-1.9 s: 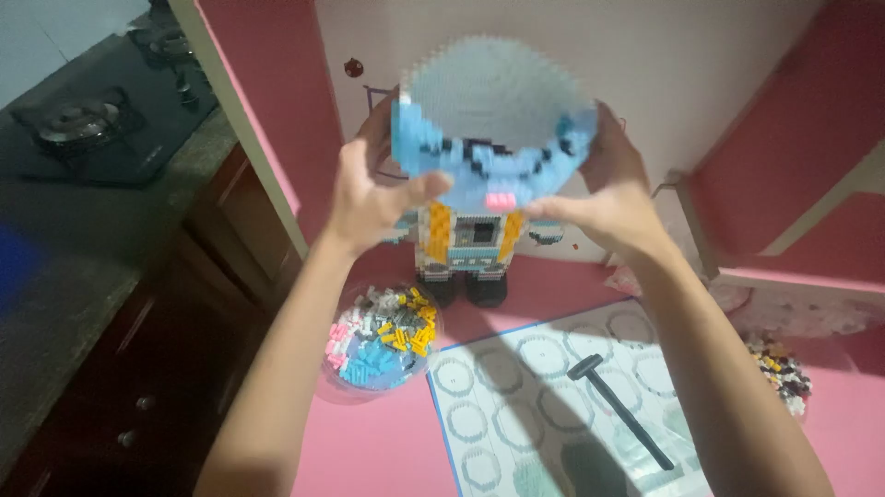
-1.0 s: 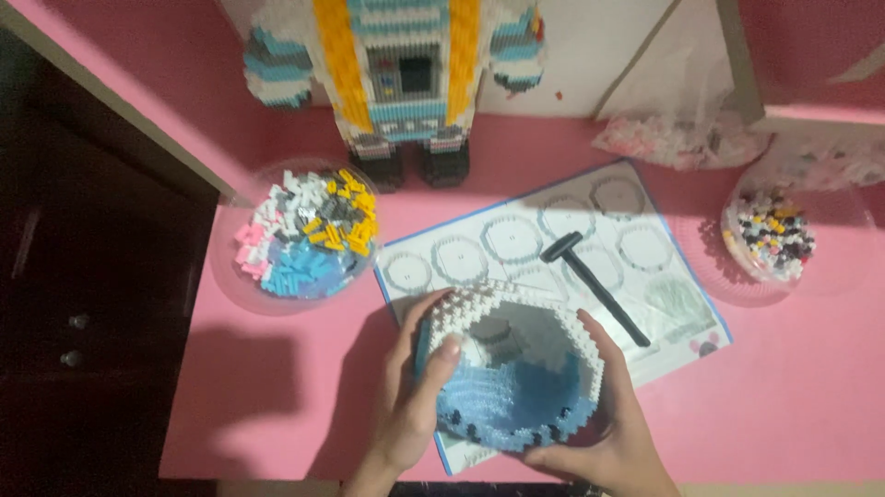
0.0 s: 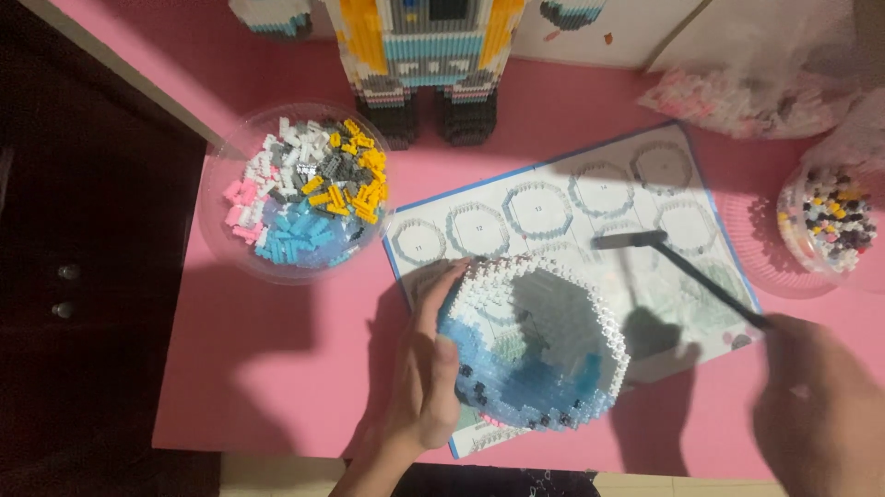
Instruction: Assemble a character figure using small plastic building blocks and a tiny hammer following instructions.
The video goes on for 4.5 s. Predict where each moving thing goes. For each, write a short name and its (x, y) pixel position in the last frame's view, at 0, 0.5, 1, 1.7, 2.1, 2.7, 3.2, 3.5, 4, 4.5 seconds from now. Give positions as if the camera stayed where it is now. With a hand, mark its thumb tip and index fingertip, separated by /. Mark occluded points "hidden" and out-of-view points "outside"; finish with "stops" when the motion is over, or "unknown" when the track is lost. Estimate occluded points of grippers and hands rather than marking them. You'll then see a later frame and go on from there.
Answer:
blue and white block figure head: (532, 342) (521, 337) (512, 329) (509, 332) (511, 338) (541, 330) (542, 357) (548, 368) (544, 403) (549, 395)
small black hammer: (687, 271) (613, 381) (535, 361) (534, 347) (541, 369) (710, 285) (611, 245) (644, 255) (692, 338) (670, 289)
left hand: (444, 342)/(453, 267) (443, 327)/(456, 264) (427, 317)/(453, 259) (422, 319)/(454, 261) (501, 401)/(460, 263) (541, 421)/(463, 265) (527, 381)/(523, 390) (492, 384)/(447, 298) (527, 475)/(486, 326) (591, 472)/(527, 344)
right hand: (782, 344)/(771, 324) (665, 396)/(680, 395) (540, 388)/(562, 376) (555, 373)/(566, 363) (552, 392)/(552, 371) (750, 338)/(743, 332) (682, 287)/(618, 271) (702, 318)/(652, 292) (691, 393)/(666, 377) (720, 369)/(674, 324)

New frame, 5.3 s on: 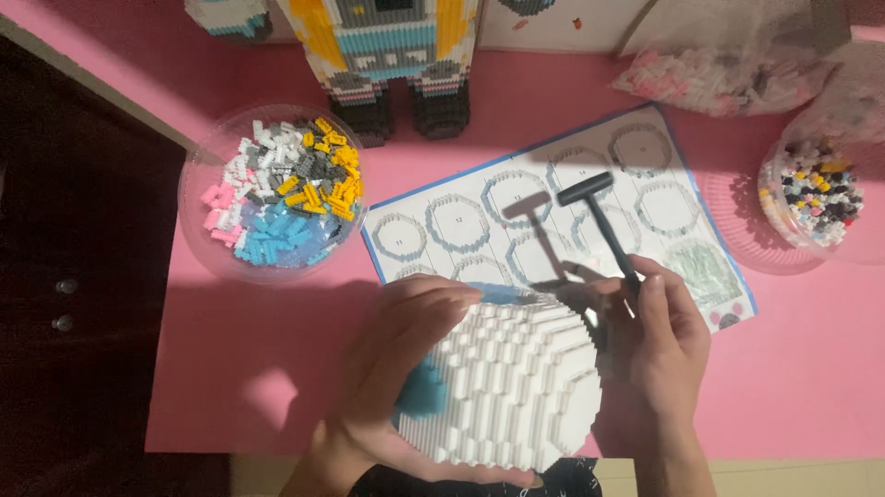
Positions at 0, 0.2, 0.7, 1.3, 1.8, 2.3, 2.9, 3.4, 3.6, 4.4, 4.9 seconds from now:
blue and white block figure head: (498, 380) (498, 380) (473, 278) (473, 293) (493, 292) (480, 285) stops
small black hammer: (610, 237) (628, 257) (631, 257) (659, 336) (652, 470) (583, 416) (579, 414) (601, 419) (594, 417) (673, 473) (660, 305)
left hand: (532, 442)/(471, 320) (512, 437)/(462, 327) (484, 296)/(480, 316) (486, 368)/(483, 350) (530, 337)/(552, 244) (462, 285)/(496, 211) (459, 295)/(494, 218) (461, 297)/(495, 224) (458, 296)/(495, 224) (462, 296)/(498, 217) (450, 376)/(479, 196)
right hand: (657, 280)/(633, 262) (644, 296)/(612, 279) (643, 307)/(626, 301) (643, 395)/(658, 375) outside (594, 472)/(571, 492) (596, 465)/(579, 491) (621, 470)/outside (608, 466)/outside (654, 469)/(656, 472) (673, 354)/(666, 380)

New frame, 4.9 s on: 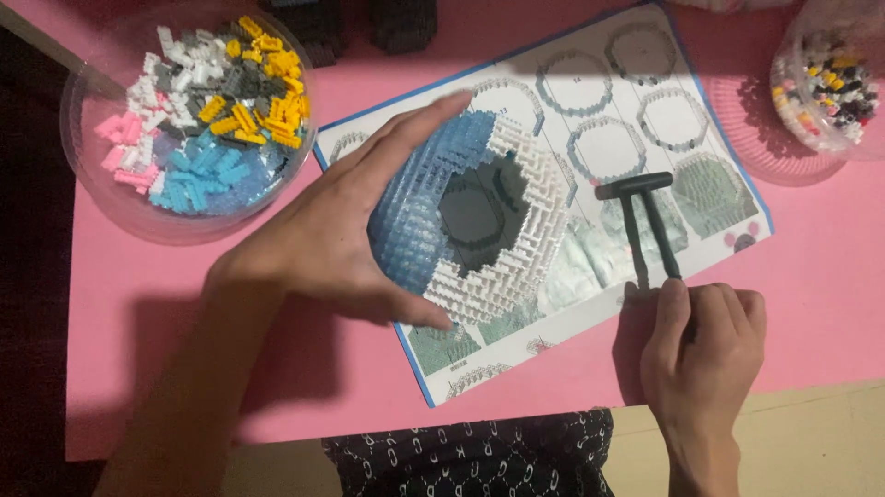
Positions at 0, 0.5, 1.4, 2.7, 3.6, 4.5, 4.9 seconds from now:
blue and white block figure head: (469, 218) (465, 211) (454, 225) (518, 211) (480, 144) (475, 149) (464, 151)
small black hammer: (658, 237) (653, 242) (650, 242) hidden (653, 243) (639, 292) (668, 282)
left hand: (440, 324)/(460, 96) (368, 240)/(462, 87) (298, 213)/(470, 95) (461, 293)/(453, 67) (501, 256)/(452, 76) (499, 279)/(474, 105) (498, 285)/(471, 111)
right hand: (676, 288)/(670, 317) (669, 295)/(664, 314) (654, 293)/(664, 302) (540, 298)/(663, 184) (681, 297)/(699, 291) (663, 344)/(655, 350) (704, 352)/(673, 346)

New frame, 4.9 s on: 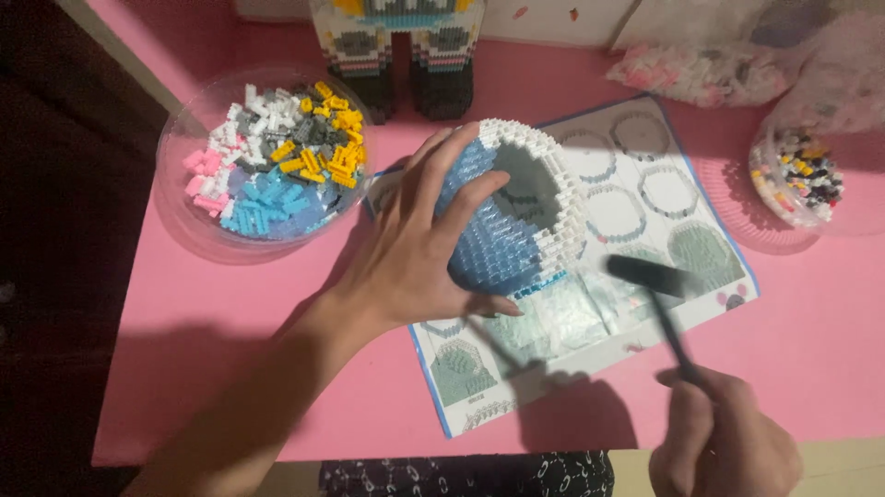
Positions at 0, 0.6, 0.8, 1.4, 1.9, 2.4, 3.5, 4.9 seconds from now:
small black hammer: (668, 327) (601, 336) (603, 340) (644, 360) (702, 288) (673, 297) (615, 344) (687, 350)
left hand: (523, 321)/(509, 179) (512, 312)/(508, 177) (501, 304)/(510, 178) (507, 316)/(511, 174) (503, 282)/(462, 125) (492, 280)/(476, 131) (504, 303)/(502, 172) (500, 315)/(505, 170)
right hand: (703, 389)/(675, 384) (626, 393)/(624, 382) (623, 389)/(620, 384) (654, 411)/(647, 403) (702, 346)/(674, 340) (684, 351)/(662, 345) (653, 421)/(635, 429) (698, 431)/(664, 456)

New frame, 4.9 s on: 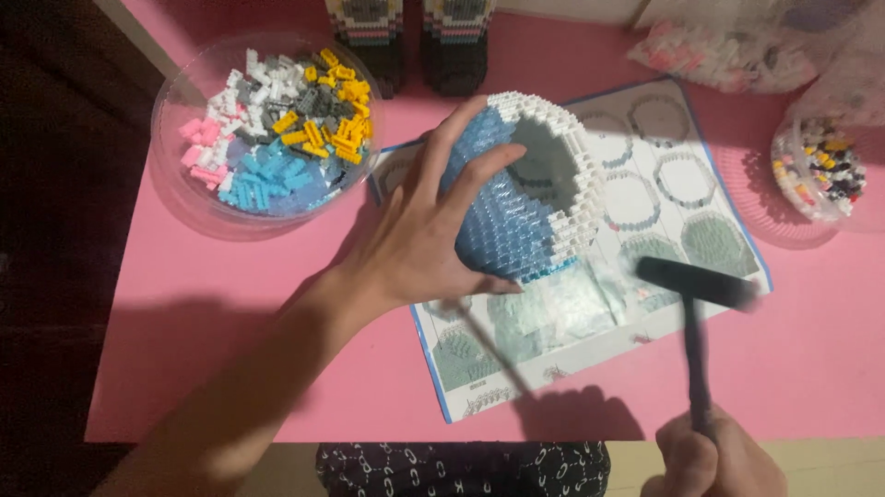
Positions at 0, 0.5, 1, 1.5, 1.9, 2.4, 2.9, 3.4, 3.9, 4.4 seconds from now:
blue and white block figure head: (517, 188) (537, 190) (543, 191) (531, 181) (519, 165) (541, 177) (546, 162) (520, 180) (525, 197) (520, 196)
small black hammer: (696, 345) (719, 281) (685, 282) (679, 277) (670, 276) (660, 274) (657, 272) (658, 276) (632, 329) (613, 337)
left hand: (506, 304)/(520, 154) (524, 291)/(493, 113) (510, 287)/(495, 120) (516, 274)/(489, 111) (529, 267)/(474, 100) (550, 272)/(482, 86) (579, 244)/(473, 79) (554, 261)/(503, 128) (541, 319)/(478, 156) (526, 202)/(528, 136)
right hand: (705, 426)/(667, 450) (718, 371)/(671, 395) (692, 361)/(657, 393) (686, 358)/(655, 380) (680, 354)/(653, 377) (673, 349)/(651, 375) (671, 348)/(653, 372) (674, 348)/(650, 382) (659, 413)/(629, 432) (649, 412)/(625, 431)

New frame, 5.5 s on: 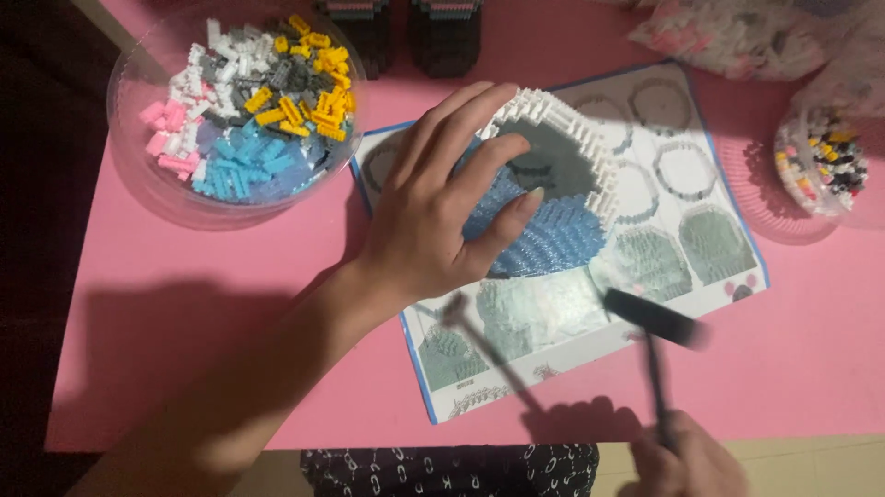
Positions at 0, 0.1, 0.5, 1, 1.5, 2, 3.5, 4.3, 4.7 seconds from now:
blue and white block figure head: (526, 185) (530, 185) (530, 183) (527, 182) (537, 181) (554, 196) (550, 163) (543, 186) (537, 182)
small black hammer: (655, 369) (607, 337) (650, 358) (641, 368) (744, 280) (708, 283) (709, 278) (633, 345) (600, 327)
left hand: (534, 194)/(527, 150) (537, 194)/(529, 148) (540, 193)/(532, 147) (540, 195)/(529, 152) (536, 275)/(522, 116) (534, 253)/(524, 112) (599, 245)/(528, 94) (509, 197)/(512, 117) (497, 185)/(499, 110)
right hand: (647, 427)/(649, 434) (616, 394)/(599, 423) (629, 414)/(624, 444) (623, 424)/(607, 419) (736, 366)/(690, 398) (705, 364)/(663, 391) (709, 363)/(670, 391) (666, 413)/(633, 450) (641, 397)/(625, 433)

